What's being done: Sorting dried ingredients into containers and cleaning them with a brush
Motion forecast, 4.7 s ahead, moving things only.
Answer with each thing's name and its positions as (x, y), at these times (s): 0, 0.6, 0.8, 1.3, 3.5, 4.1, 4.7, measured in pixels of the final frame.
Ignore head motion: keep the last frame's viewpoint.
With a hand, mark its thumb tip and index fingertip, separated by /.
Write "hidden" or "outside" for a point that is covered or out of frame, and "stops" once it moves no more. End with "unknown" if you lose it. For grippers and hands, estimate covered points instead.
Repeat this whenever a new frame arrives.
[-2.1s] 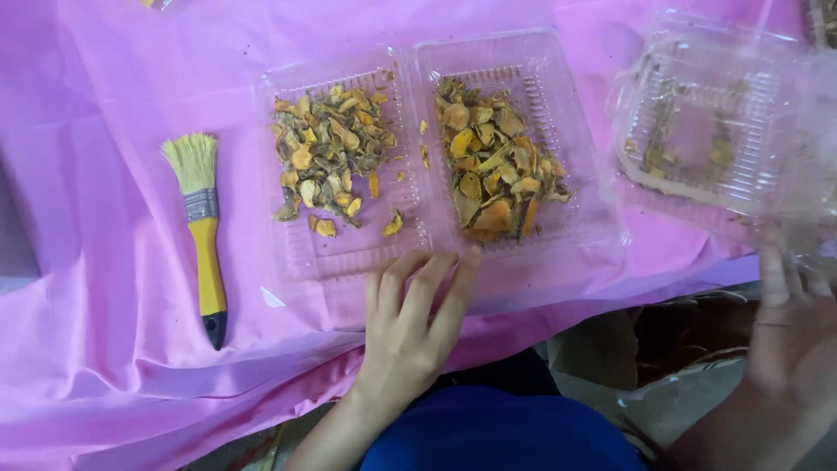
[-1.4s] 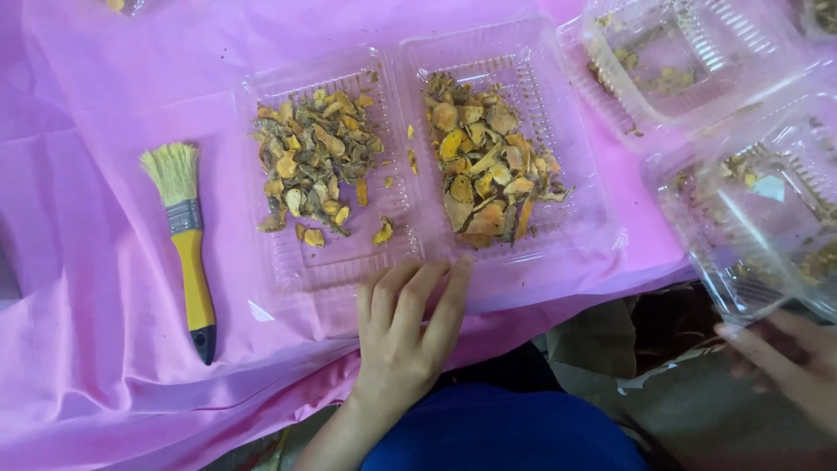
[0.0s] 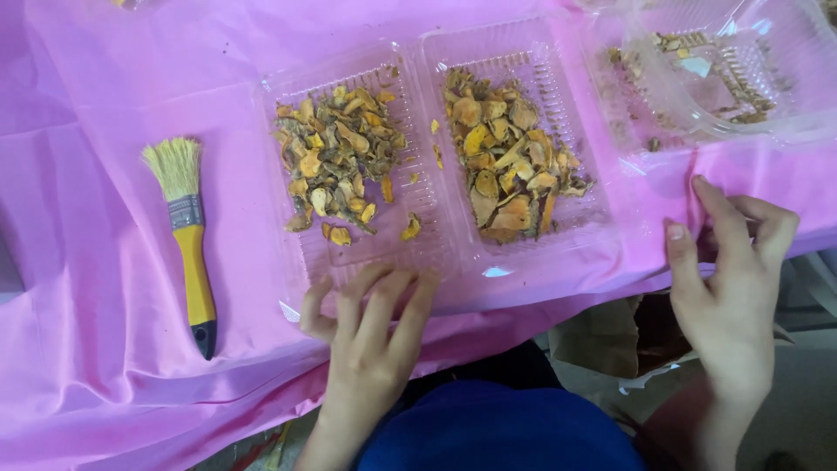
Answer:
yellow-handled paintbrush: (190, 239) (190, 239) (190, 239) (190, 239) (187, 287) outside outside
open clear clamshell container of dried slices: (438, 167) (443, 164) (443, 164) (431, 162) (417, 154) stops
left hand: (425, 288)/(430, 284) (359, 301)/(355, 302) (306, 297)/(297, 279) (326, 316)/(273, 283) (217, 397)/(227, 405) (322, 242)/(314, 260) (488, 167)/(515, 140)
right hand: (672, 228)/(699, 182) (681, 229)/(705, 186) (736, 222)/(742, 200) (631, 223)/(635, 196) (332, 326)/(278, 316) outside outside/(814, 201)

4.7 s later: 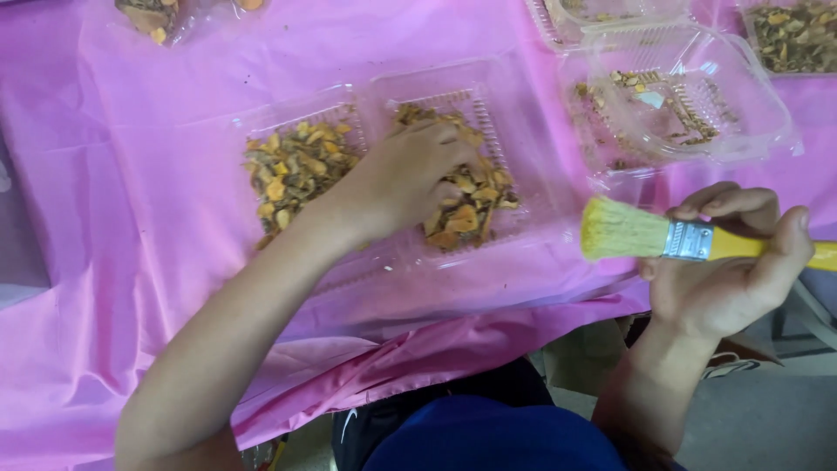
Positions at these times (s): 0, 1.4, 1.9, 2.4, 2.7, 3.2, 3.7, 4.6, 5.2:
yellow-handled paintbrush: (732, 245) (690, 248) (610, 218) (608, 234) (593, 255) (602, 263) (631, 228) (609, 269) (641, 238)
dried yellow root slice: hidden (462, 141) (467, 177) (463, 198) (457, 193) (460, 199) (454, 221) (460, 210) (464, 230)
left hand: (459, 196)/(482, 174) (448, 143)/(468, 139) (449, 196)/(474, 184) (448, 230)/(445, 202) (447, 234)/(448, 204) (455, 235)/(450, 209) (441, 244)/(443, 213) (456, 248)/(464, 223) (450, 253)/(468, 249)
right hand: (793, 217)/(706, 218) (760, 227)/(672, 227) (607, 194)/(576, 191) (619, 216)/(578, 214) (606, 220)/(569, 219) (635, 230)/(583, 226) (668, 211)/(594, 203) (660, 255)/(579, 233) (715, 270)/(595, 214)

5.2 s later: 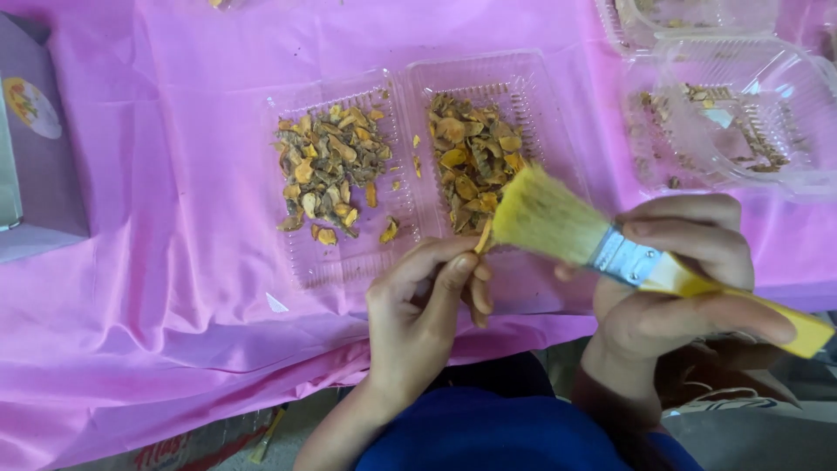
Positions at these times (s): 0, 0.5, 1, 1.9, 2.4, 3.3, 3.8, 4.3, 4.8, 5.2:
yellow-handled paintbrush: (680, 279) (659, 293) (687, 282) (746, 282) (738, 285) (728, 280) (727, 277) (722, 276) stops
dried yellow root slice: (484, 235) (488, 240) (503, 242) (353, 188) hidden hidden hidden hidden hidden hidden
handful of dried root slices: hidden hidden hidden hidden hidden (491, 177) (486, 110) (377, 170) (363, 238) hidden
left hand: (465, 258)/(485, 256) (472, 256)/(491, 262) (489, 256)/(507, 275) (369, 215)/(382, 204) (526, 194)/(507, 173) (473, 196)/(516, 192) (500, 139)/(524, 114) (399, 196)/(432, 155) (381, 254)/(404, 227) (492, 218)/(515, 208)
right hand: (762, 335)/(632, 241) (746, 288)/(618, 265) (753, 275)/(651, 252) (835, 301)/(750, 262) (823, 293)/(735, 256) (810, 281)/(715, 248) (809, 277)/(714, 246) (803, 273)/(711, 247) stops

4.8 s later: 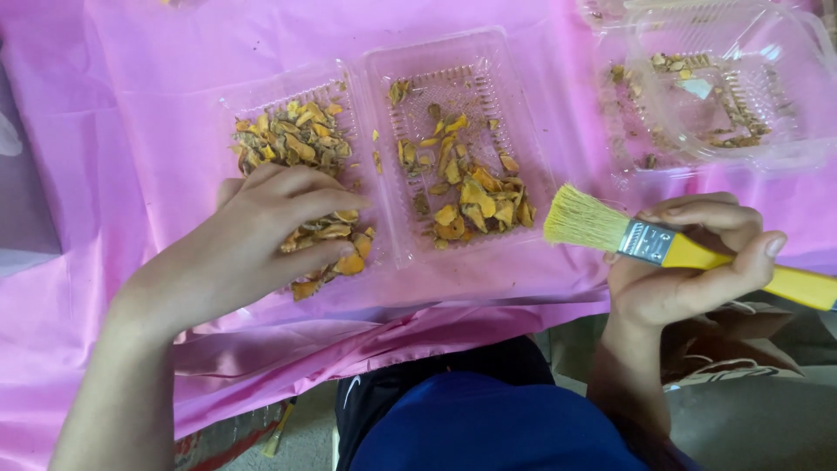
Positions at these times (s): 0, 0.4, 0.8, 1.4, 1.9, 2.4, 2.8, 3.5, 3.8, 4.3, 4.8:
yellow-handled paintbrush: (697, 256) (696, 254) (699, 256) (698, 261) (690, 256) (687, 256) (686, 256) (631, 288) (616, 314) (627, 312) (626, 295)
handful of dried root slices: hidden (492, 207) (503, 220) (448, 182) (333, 219) (327, 228) (327, 228) hidden hidden hidden hidden
dried yellow root slice: hidden hidden hidden hidden hidden hidden (296, 199) (462, 199) (466, 221) (449, 238) (466, 237)
left hand: (346, 254)/(371, 224) (459, 210)/(483, 197) (481, 229)/(538, 225) (446, 197)/(475, 192) (342, 238)/(373, 208) (317, 222)/(334, 211) (295, 202)/(310, 199) (434, 208)/(443, 193) (450, 245)/(449, 230) (434, 253)/(434, 247) (453, 266)/(455, 242)
right hand: (773, 247)/(684, 227) (777, 247)/(683, 224) (777, 246)/(683, 223) (777, 250)/(681, 229) (765, 249)/(676, 226) (763, 247)/(674, 226) (763, 247)/(672, 226) (692, 275)/(610, 253) (672, 305)/(588, 273) (662, 324)/(595, 287) (673, 293)/(584, 271)

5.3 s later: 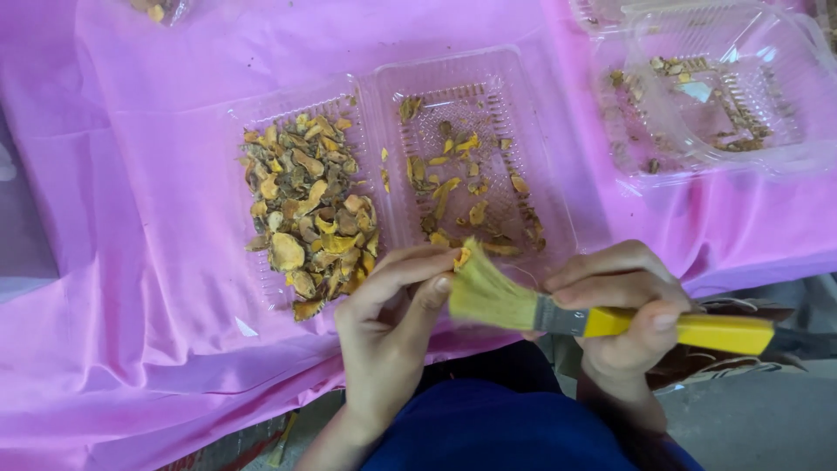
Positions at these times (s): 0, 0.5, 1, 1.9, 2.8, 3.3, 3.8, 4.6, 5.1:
yellow-handled paintbrush: (617, 323) (688, 310) (760, 289) (614, 302) (648, 290) (649, 332) (682, 300) (620, 300) (601, 316)
dried yellow root slice: (463, 258) (457, 249) (498, 122) stops
dried yellow root slice: hidden hidden hidden (435, 256) (460, 346) (512, 311) hidden hidden hidden
broad dried yellow root slice: (286, 251) (286, 251) (286, 251) (286, 251) (286, 251) (286, 251) (286, 251) (358, 233) (419, 251)
left hand: (452, 281)/(457, 263) (441, 268)/(440, 249) (394, 160)/(429, 154) (415, 271)/(412, 249) (444, 323)/(453, 324) (494, 285)/(501, 277) (449, 197)/(457, 197) (343, 248)/(337, 233) (414, 278)/(403, 258)
right hand: (690, 318)/(587, 293) (748, 304)/(659, 278) outside/(735, 262) (681, 300)/(584, 279) (704, 282)/(609, 280) (692, 304)/(603, 319) (734, 269)/(643, 277) (651, 285)/(587, 269) (604, 283)/(553, 268)

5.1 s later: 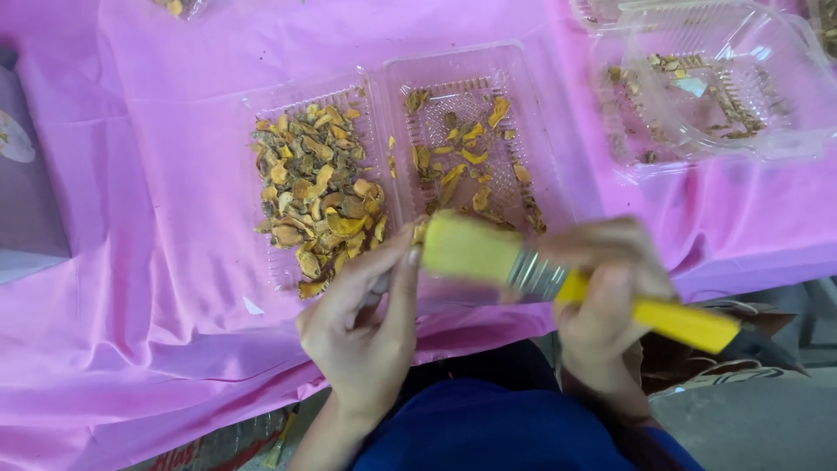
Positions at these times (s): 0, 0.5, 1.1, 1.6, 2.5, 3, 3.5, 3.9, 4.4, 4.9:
yellow-handled paintbrush: (595, 294) (611, 289) (631, 275) (664, 315) (633, 293) (627, 290) (573, 341) (628, 278) (633, 268) (667, 308)
broad dried yellow root slice: (421, 233) (434, 247) (466, 305) (466, 241) (467, 202) stops
dried yellow root slice: hidden hidden hidden hidden (285, 219) (387, 255) (442, 246) (455, 260) (482, 309) (470, 247)
left hand: (416, 259)/(406, 238) (423, 269)/(411, 250) (440, 282)/(444, 279) (435, 227)/(434, 218) (279, 236)/(276, 211) (378, 262)/(365, 252) (432, 254)/(429, 245) (440, 266)/(439, 255) (472, 302)/(442, 203) (462, 246)/(456, 220)
right hand: (598, 261)/(549, 250) (642, 250)/(608, 248) (631, 258)/(558, 280) (682, 279)/(614, 314) (643, 254)/(583, 279) (649, 265)/(590, 267) (608, 318)/(556, 304) (642, 265)/(586, 262) (656, 231)/(580, 256) (651, 289)/(658, 274)

